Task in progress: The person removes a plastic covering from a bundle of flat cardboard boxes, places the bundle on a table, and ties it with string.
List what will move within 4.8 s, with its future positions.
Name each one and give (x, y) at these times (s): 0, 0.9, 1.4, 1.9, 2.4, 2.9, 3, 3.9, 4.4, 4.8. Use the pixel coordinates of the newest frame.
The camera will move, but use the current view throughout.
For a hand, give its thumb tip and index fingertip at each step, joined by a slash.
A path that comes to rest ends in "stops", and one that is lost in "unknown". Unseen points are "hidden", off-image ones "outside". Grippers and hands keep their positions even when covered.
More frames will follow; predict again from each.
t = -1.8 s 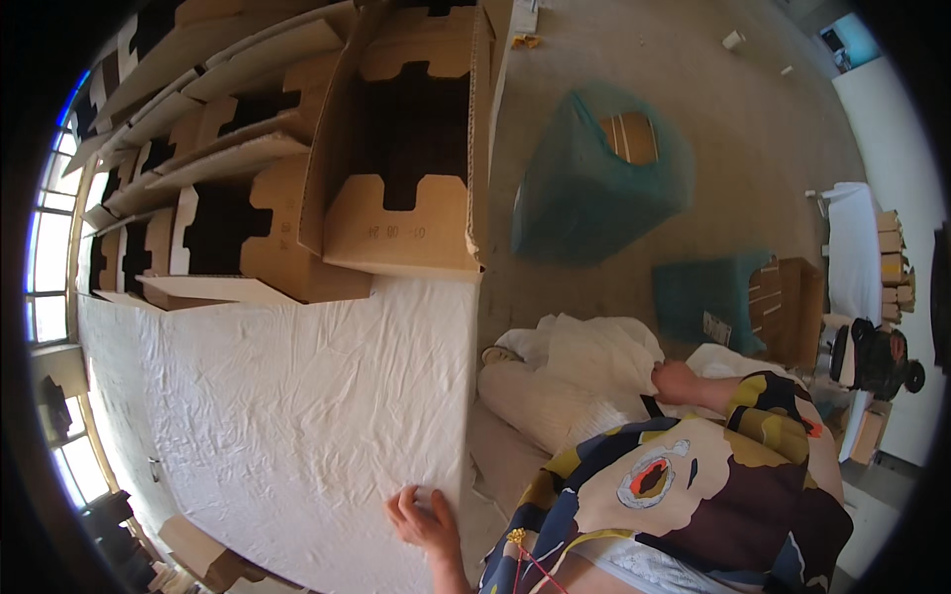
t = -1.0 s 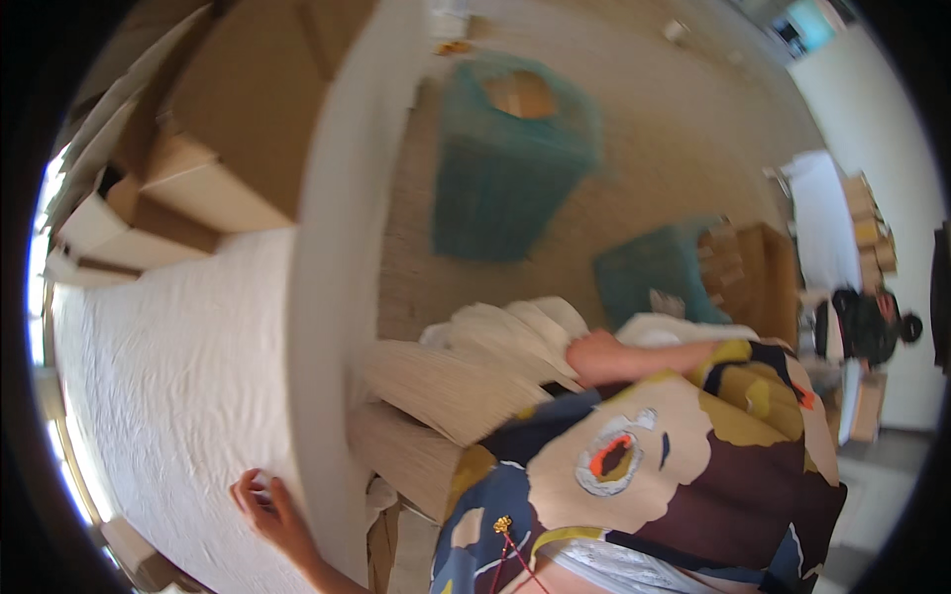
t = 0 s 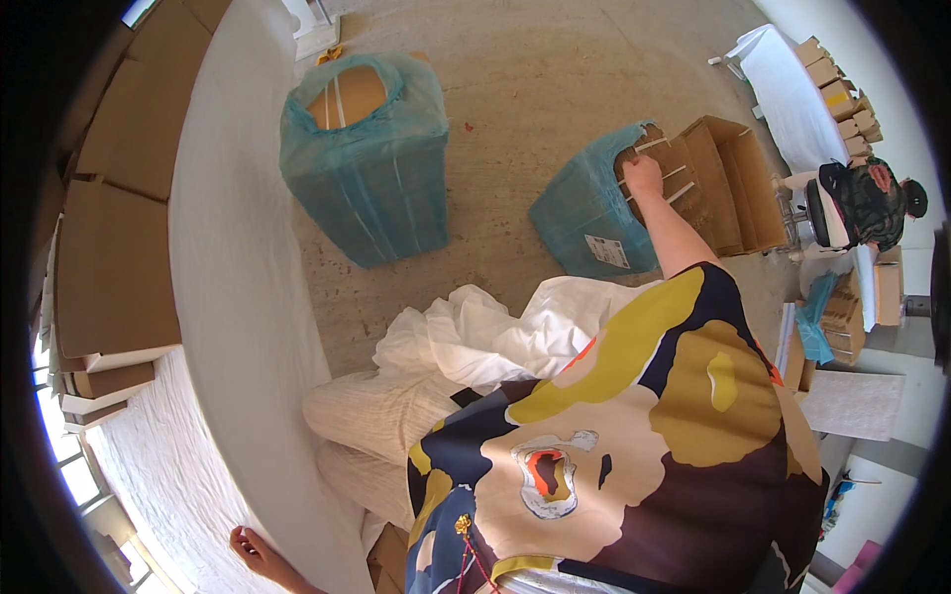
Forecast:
bundle of flat cardboard with corrugated edges showing: (642, 193) (596, 196) (491, 234) (461, 246) stops
blue plastic covering: (582, 212) (537, 228) (439, 273) (428, 288) stops
tan cardboard bundle wrapped in blue plastic: (369, 157) (369, 157) (369, 157) (369, 157) (369, 157) (368, 155) (368, 154) (368, 151) (318, 213) (311, 256)
white binding string: hidden (601, 188) (483, 241) (464, 249) stops
left hand: (243, 532)/(238, 527) (245, 535)/(245, 533) (246, 531)/(244, 529) (250, 535)/(249, 533) stops
right hand: (624, 161)/(631, 166) (528, 221)/(538, 220) (437, 303)/(450, 301) (428, 281)/(441, 276) (415, 97)/(438, 72) (425, 91)/(446, 86) (418, 89)/(439, 77) (409, 85)/(435, 76) (368, 145)/(382, 136) (339, 218)/(327, 190)

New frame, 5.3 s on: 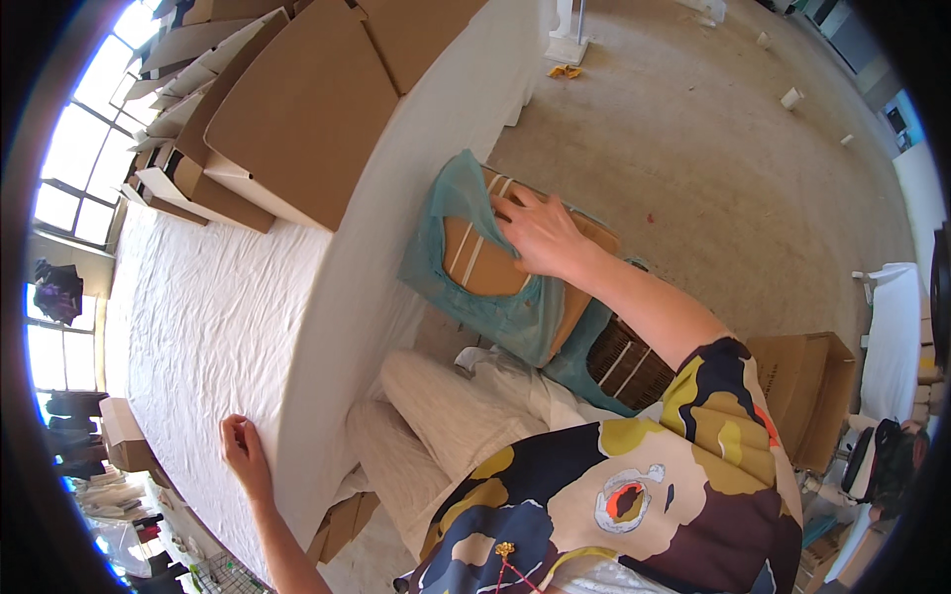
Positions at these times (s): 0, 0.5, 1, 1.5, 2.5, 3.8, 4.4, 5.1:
tan cardboard bundle wrapped in blue plastic: (502, 260) (552, 211) (565, 207) (562, 209) (583, 197) (691, 203) stops
right hand: (524, 257)/(504, 224) (545, 196)/(534, 185) (581, 167)/(568, 156) (578, 164)/(569, 154) (616, 152)/(631, 147) (722, 211)/(738, 209) (677, 298)/(682, 286) (651, 279)/(647, 272)

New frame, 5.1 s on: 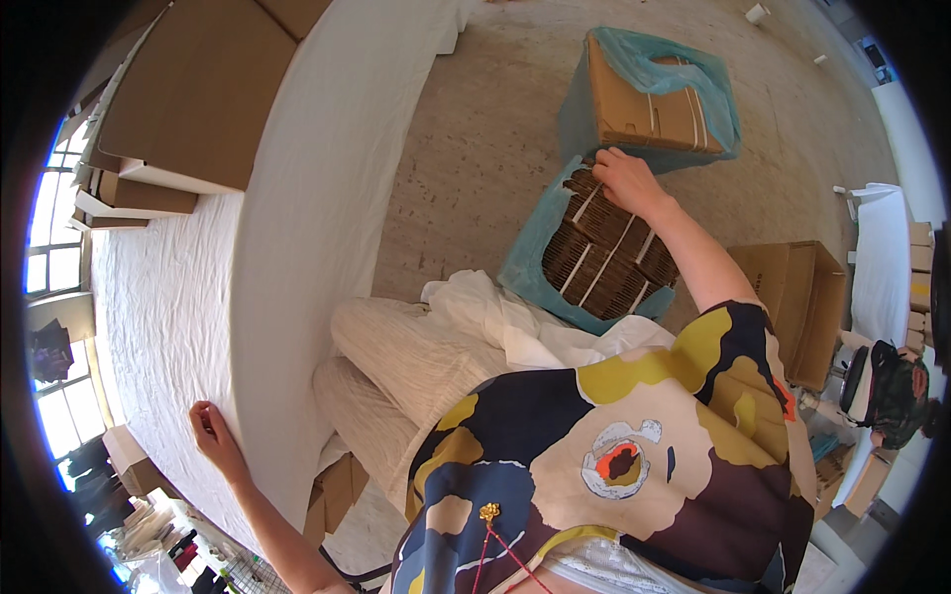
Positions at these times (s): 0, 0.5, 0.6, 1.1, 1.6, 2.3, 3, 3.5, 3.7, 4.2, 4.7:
bundle of flat cardboard with corrugated edges showing: (605, 247) (609, 246) (609, 246) (608, 250) (605, 251) (529, 219) (500, 209) (450, 197) (444, 199) (433, 198) (431, 197)
blue plastic covering: (528, 255) (528, 255) (528, 255) (527, 256) (525, 257) (453, 244) (426, 253) (468, 295) (468, 292) (467, 282) (484, 266)
white binding string: (611, 254) (611, 254) (611, 254) (610, 257) (604, 267) (526, 190) (505, 186) (453, 193) (448, 191) stops
left hand: (207, 407)/(207, 403) (208, 407)/(208, 403) (208, 407)/(208, 403) (208, 407)/(208, 404) (220, 399)/(214, 393) (501, 294)/(454, 253) (463, 269)/(408, 236) (428, 276)/(392, 250) (429, 280)/(402, 253) (425, 289)/(419, 273) (453, 298)/(453, 280)
right hand: (611, 185)/(605, 177) (610, 183)/(607, 180) (610, 183)/(608, 181) (605, 200)/(607, 197) (575, 207)/(596, 204) (469, 215)/(483, 214) (449, 244)/(457, 237) (410, 263)/(417, 256) (409, 259)/(414, 253) (486, 223)/(495, 218) (524, 220)/(519, 219)

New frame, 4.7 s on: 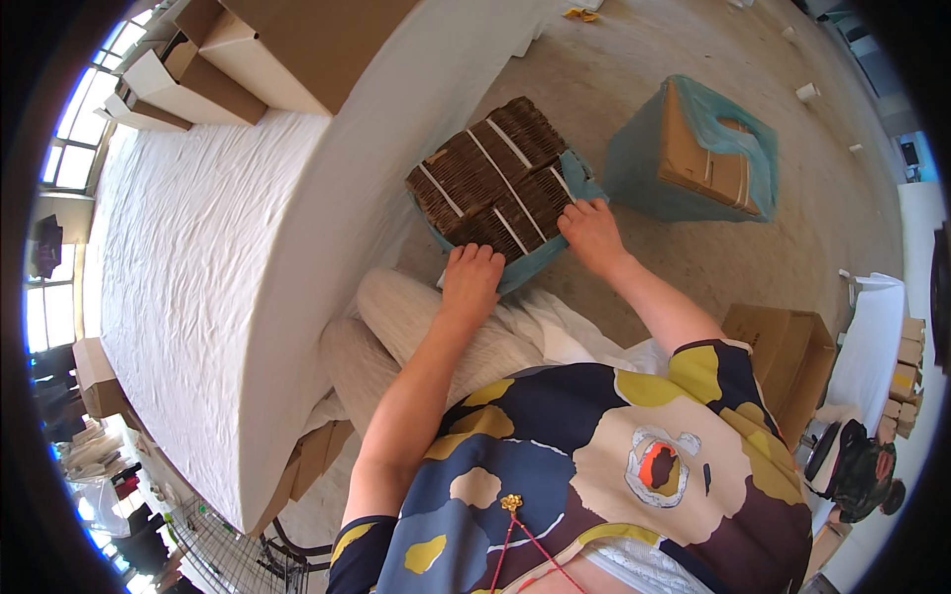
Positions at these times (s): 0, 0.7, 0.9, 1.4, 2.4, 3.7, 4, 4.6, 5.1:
blue plastic covering: (529, 264) (547, 253) (572, 213) (571, 225) (586, 245) (491, 274) (490, 279) (348, 283) (383, 245)
white binding string: (508, 184) (507, 186) (502, 187) (486, 168) (482, 179) (499, 185) (496, 182) (511, 164) (508, 177)
left hand: (491, 288)/(497, 270) (509, 289)/(515, 264) (538, 279)/(543, 250) (547, 217)/(557, 195) (569, 208)/(581, 176) (547, 289)/(551, 286) (536, 308)/(539, 301) (322, 320)/(323, 312) (366, 261)/(377, 226)
right hand: (574, 231)/(570, 229) (576, 251)/(564, 241) (579, 211)/(582, 192) (587, 194)/(595, 188) (616, 264)/(619, 263) (558, 199)/(560, 177) (526, 187)/(541, 157) (546, 167)/(553, 140) (544, 180)/(547, 151)

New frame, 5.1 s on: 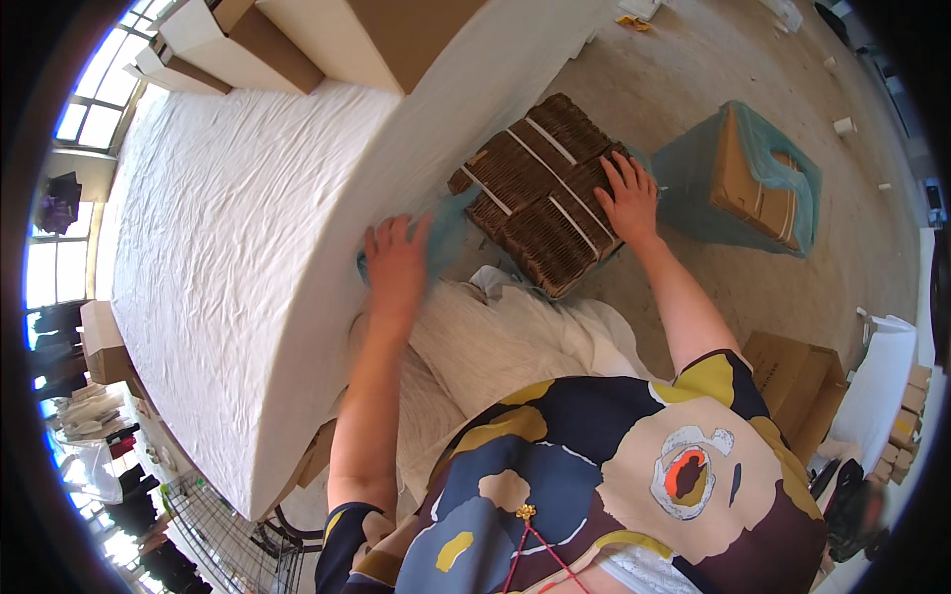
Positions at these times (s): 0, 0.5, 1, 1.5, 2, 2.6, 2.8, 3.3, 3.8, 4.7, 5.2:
bundle of flat cardboard with corrugated edges showing: (547, 193) (562, 213) (568, 217) (569, 216) (569, 216) (567, 217) (568, 217) (610, 240) (605, 238) (578, 228) (578, 227)
blue plastic covering: (431, 238) (423, 245) (423, 245) (423, 245) (423, 245) (416, 246) (423, 238) (649, 164) stops
white binding string: (562, 181) (573, 207) (570, 201) (544, 182) (548, 183) (549, 180) (548, 180) (628, 219) (626, 238) (590, 250) (595, 257)
left hand: (410, 252)/(426, 216) (541, 309)/(546, 267) (541, 311)/(551, 274) (541, 308)/(552, 273) (504, 255)/(489, 215) (479, 247)/(466, 213) (475, 245)/(459, 208) (542, 270)/(530, 226) (508, 256)/(516, 221) (565, 247)/(568, 236) (586, 255)/(576, 250)
right hand: (598, 188)/(605, 159) (611, 219)/(619, 187) (568, 203)/(568, 193) (540, 191)/(542, 187) (552, 185)/(547, 186) (550, 184)/(547, 184) (549, 185)/(547, 186) (633, 227)/(626, 231) (629, 248)/(623, 250) (613, 269)/(608, 256) (609, 263)/(601, 260)

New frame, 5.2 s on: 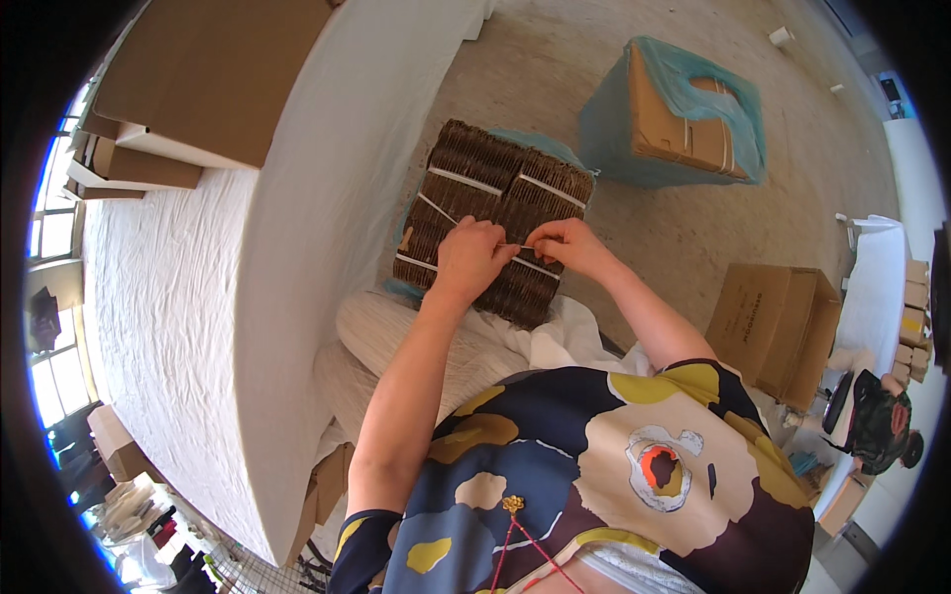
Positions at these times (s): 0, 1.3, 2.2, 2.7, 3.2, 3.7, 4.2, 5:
bundle of flat cardboard with corrugated edges showing: (495, 221) (479, 210) (477, 213) (476, 212) (475, 212) (475, 211) (470, 212) (478, 203)
white binding string: (520, 247) (523, 247) (460, 242) (463, 258) (456, 225) (463, 233) (447, 248) (464, 253)
left hand: (508, 248)/(496, 246) (527, 260)/(516, 254) (504, 271)/(498, 269) (507, 281)/(503, 277) (484, 259)/(487, 252) (386, 212)/(395, 203) (374, 262)/(378, 251) (410, 264)/(403, 264)
right hand: (538, 248)/(530, 246) (553, 244)/(558, 246) (561, 212)/(568, 215) (567, 209)/(570, 201) (580, 204)/(582, 201) (513, 267)/(511, 246) (513, 251)/(514, 247) (521, 251)/(521, 246)

